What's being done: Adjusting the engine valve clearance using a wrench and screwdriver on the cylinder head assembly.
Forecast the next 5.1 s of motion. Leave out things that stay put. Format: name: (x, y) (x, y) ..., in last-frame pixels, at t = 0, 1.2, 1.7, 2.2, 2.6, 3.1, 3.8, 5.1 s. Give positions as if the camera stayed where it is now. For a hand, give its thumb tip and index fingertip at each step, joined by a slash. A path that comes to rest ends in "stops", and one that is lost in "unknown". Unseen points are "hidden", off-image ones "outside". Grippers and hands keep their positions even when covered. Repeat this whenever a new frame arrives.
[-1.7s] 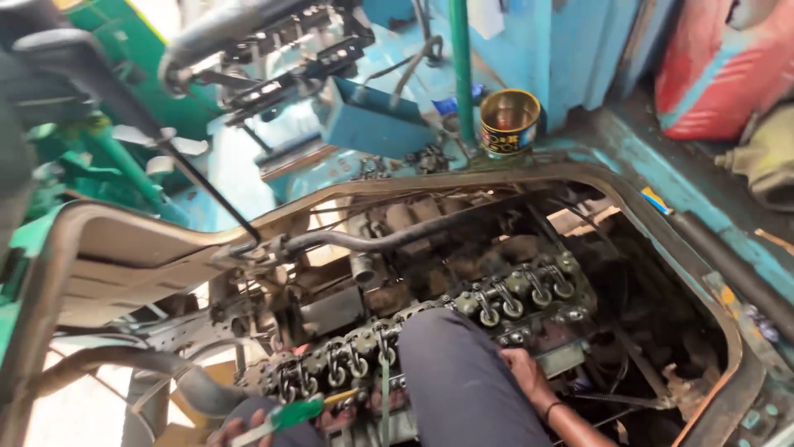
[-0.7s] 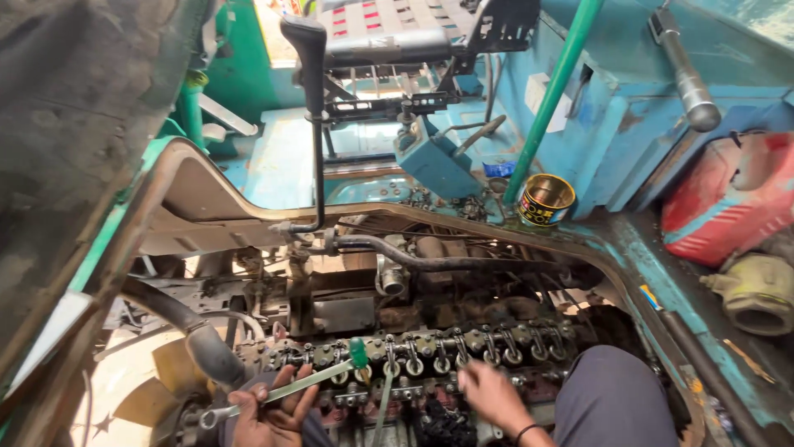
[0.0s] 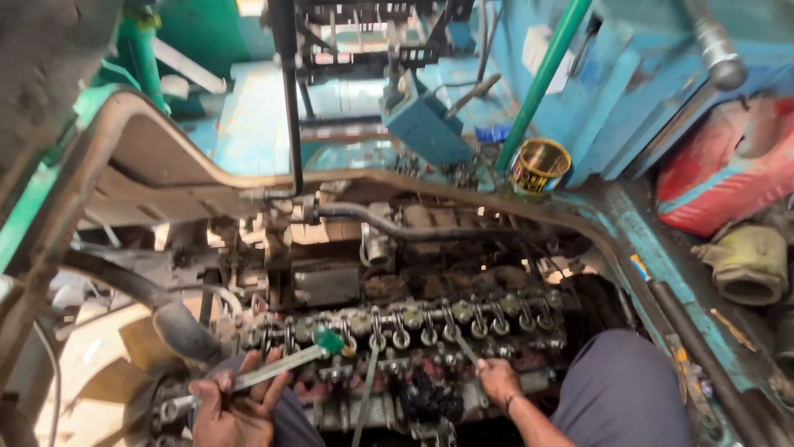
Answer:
steel ring wrench: (248, 379) (247, 380) (231, 389) (220, 396) (225, 392) (235, 391) (253, 389) (471, 261)
green-handled screwdriver with yellow shaft: (336, 345) (339, 345) (309, 362) (289, 374) (298, 369) (306, 365) (320, 359) (528, 259)
long feeler gauge strip: (470, 353) (596, 263) (537, 372) (538, 382) (536, 380) (536, 385) (545, 385) (545, 385)
right hand: (478, 361)/(479, 373) (608, 295)/(603, 297) (546, 375)/(546, 375) (543, 384)/(542, 387) (542, 384)/(540, 387) (537, 381)/(535, 383) (560, 361)/(569, 358) (541, 257)/(543, 240)

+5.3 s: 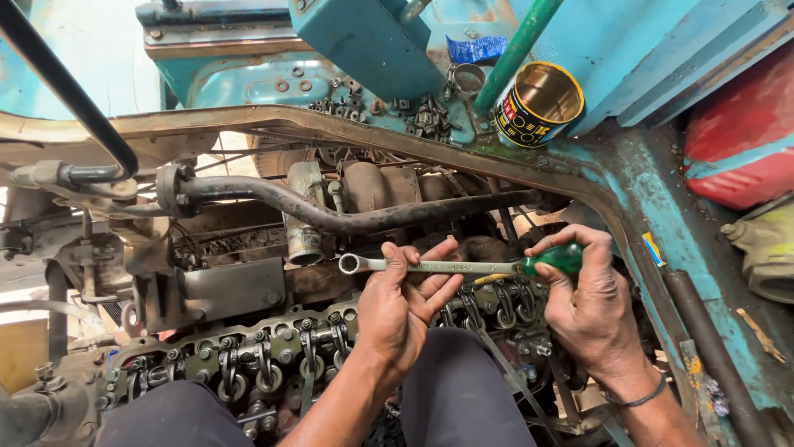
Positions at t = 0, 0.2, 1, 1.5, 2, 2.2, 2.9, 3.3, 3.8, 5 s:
steel ring wrench: (434, 266) (435, 268) (408, 278) (409, 272) (407, 291) (410, 292) (412, 289) (414, 276) (410, 286) (410, 298)
green-handled screwdriver with yellow shaft: (525, 267) (530, 267) (526, 273) (525, 274) (524, 279) (538, 278) (532, 281) (531, 280) (537, 280) (542, 299)
left hand: (385, 244)/(415, 263) (386, 244)/(416, 263) (389, 260)/(400, 269) (391, 252)/(401, 260) (387, 279)/(395, 283) (389, 279)/(398, 284) (392, 277)/(400, 280) (396, 259)/(399, 262) (389, 277)/(396, 280) (394, 289)/(396, 291)
right hand: (544, 261)/(559, 239) (544, 263)/(562, 239) (541, 273)/(554, 250) (539, 278)/(549, 256) (528, 280)/(553, 261) (534, 278)/(579, 259) (554, 292)/(545, 275) (536, 280)/(535, 275) (541, 284)/(546, 283) (550, 304)/(558, 303)

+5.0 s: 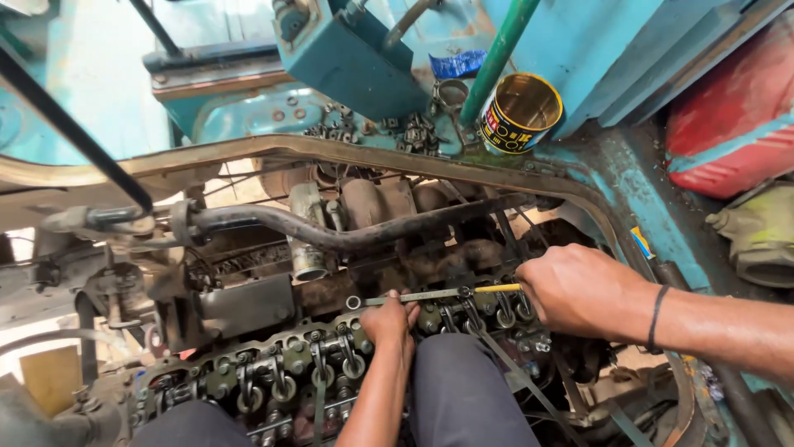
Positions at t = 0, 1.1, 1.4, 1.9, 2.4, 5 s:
steel ring wrench: (411, 297) (293, 325) (242, 354) (207, 360) (181, 368) (548, 309)
green-handled screwdriver with yellow shaft: (527, 287) (388, 286) (322, 310) (273, 307) (253, 317) hidden
left hand: (394, 289)/(397, 291) (277, 325)/(294, 312) (214, 360)/(226, 357) (165, 378)/(184, 365) (131, 383)/(163, 366) unknown
right hand: (534, 291)/(543, 290) (523, 352)/(538, 358) (507, 363)/(510, 381) (517, 362)/(521, 380) (512, 361)/(516, 381) (521, 286)/(519, 300)

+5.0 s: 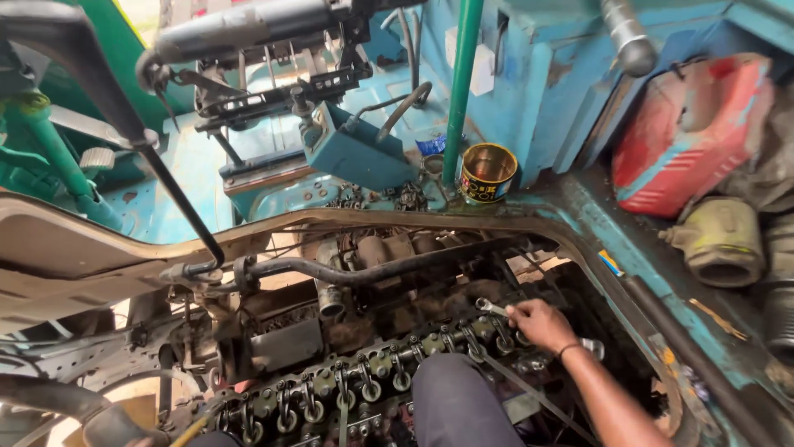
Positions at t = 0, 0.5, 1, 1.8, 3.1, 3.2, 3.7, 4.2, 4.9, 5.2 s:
steel ring wrench: (537, 324) (482, 308) (480, 302) (485, 295) (487, 293) (487, 296) (492, 299) (493, 283) (448, 336) (484, 311)
green-handled screwdriver with yellow shaft: hidden hidden hidden (351, 267) (346, 248) (343, 257) (354, 261) (352, 267) (447, 338) (482, 323)
right hand: (510, 305)/(513, 320) (473, 305)/(478, 300) (476, 299)/(483, 288) (490, 298)/(504, 283) (490, 291)/(507, 279) (490, 295)/(509, 281) (496, 294)/(513, 290) (496, 283)/(513, 295) (462, 358)/(458, 368) (480, 337)/(474, 346)

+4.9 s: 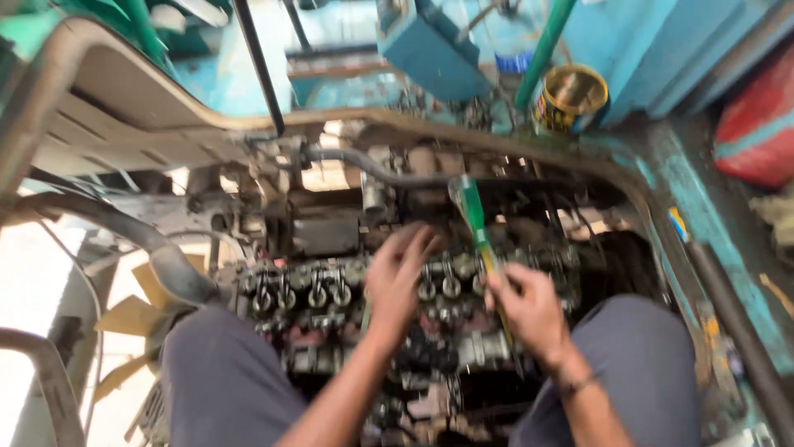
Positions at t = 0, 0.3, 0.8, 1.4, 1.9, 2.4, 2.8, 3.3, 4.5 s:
steel ring wrench: (486, 252) (528, 240) (531, 237) (548, 244) (555, 244) (556, 245) (568, 242) (634, 252) (630, 250)
green-handled screwdriver with yellow shaft: (485, 255) (523, 250) (529, 254) (545, 260) (551, 263) (550, 264) (560, 263) (623, 268) (617, 268)
long feeler gauge strip: (367, 318) (361, 333) (355, 327) (428, 333) (414, 321) (413, 322) (422, 321) (472, 327) (471, 324)
left hand: (422, 249)/(422, 240) (360, 337)/(360, 348) (350, 342)/(352, 345) (423, 350)/(421, 347) (413, 329)/(415, 333) (412, 329)/(413, 333) (420, 334)/(424, 338) (465, 339)/(465, 347) (468, 327)/(469, 335)
right hand: (496, 275)/(489, 285) (518, 262)/(509, 271) (527, 265)/(517, 273) (541, 265)/(529, 273) (549, 267)/(535, 273) (549, 267)/(534, 274) (560, 266)/(544, 271) (615, 271)/(597, 271) (609, 272)/(589, 272)

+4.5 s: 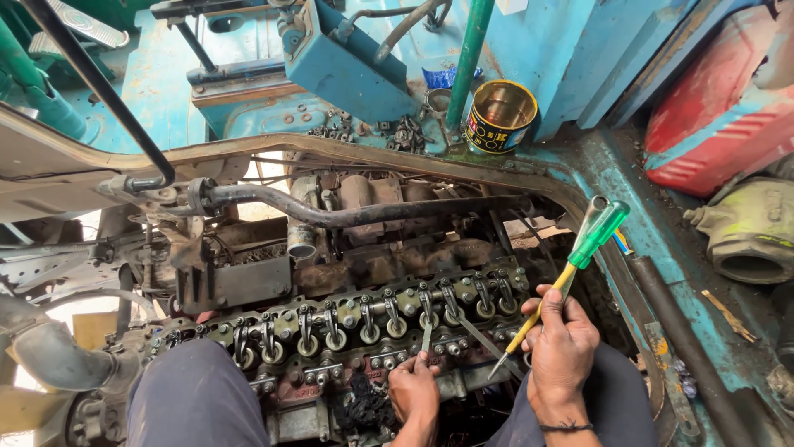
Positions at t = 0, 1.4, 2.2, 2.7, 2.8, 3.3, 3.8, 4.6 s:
steel ring wrench: (573, 263) (428, 303) (382, 288) (377, 283) (380, 291) (388, 288) (383, 290) (375, 288)
green-handled screwdriver with yellow shaft: (562, 283) (466, 328) (559, 289) (551, 292) (552, 297) (498, 239) (454, 232) (448, 230)
long feeler gauge strip: (424, 346) (431, 371) stops
left hand: (420, 352)/(423, 359) (413, 304)/(443, 312) (408, 279)/(391, 279) (405, 281)/(380, 269) (405, 284)/(380, 274) (397, 286)/(417, 265) (402, 288)/(434, 271) (386, 285)/(429, 271)
right hand: (554, 289)/(535, 290) (455, 314)/(437, 347) (545, 281)/(518, 284) (537, 279)/(514, 283) (535, 276)/(515, 277) (487, 238)/(493, 222) (446, 229)/(459, 214) (441, 233)/(453, 214)

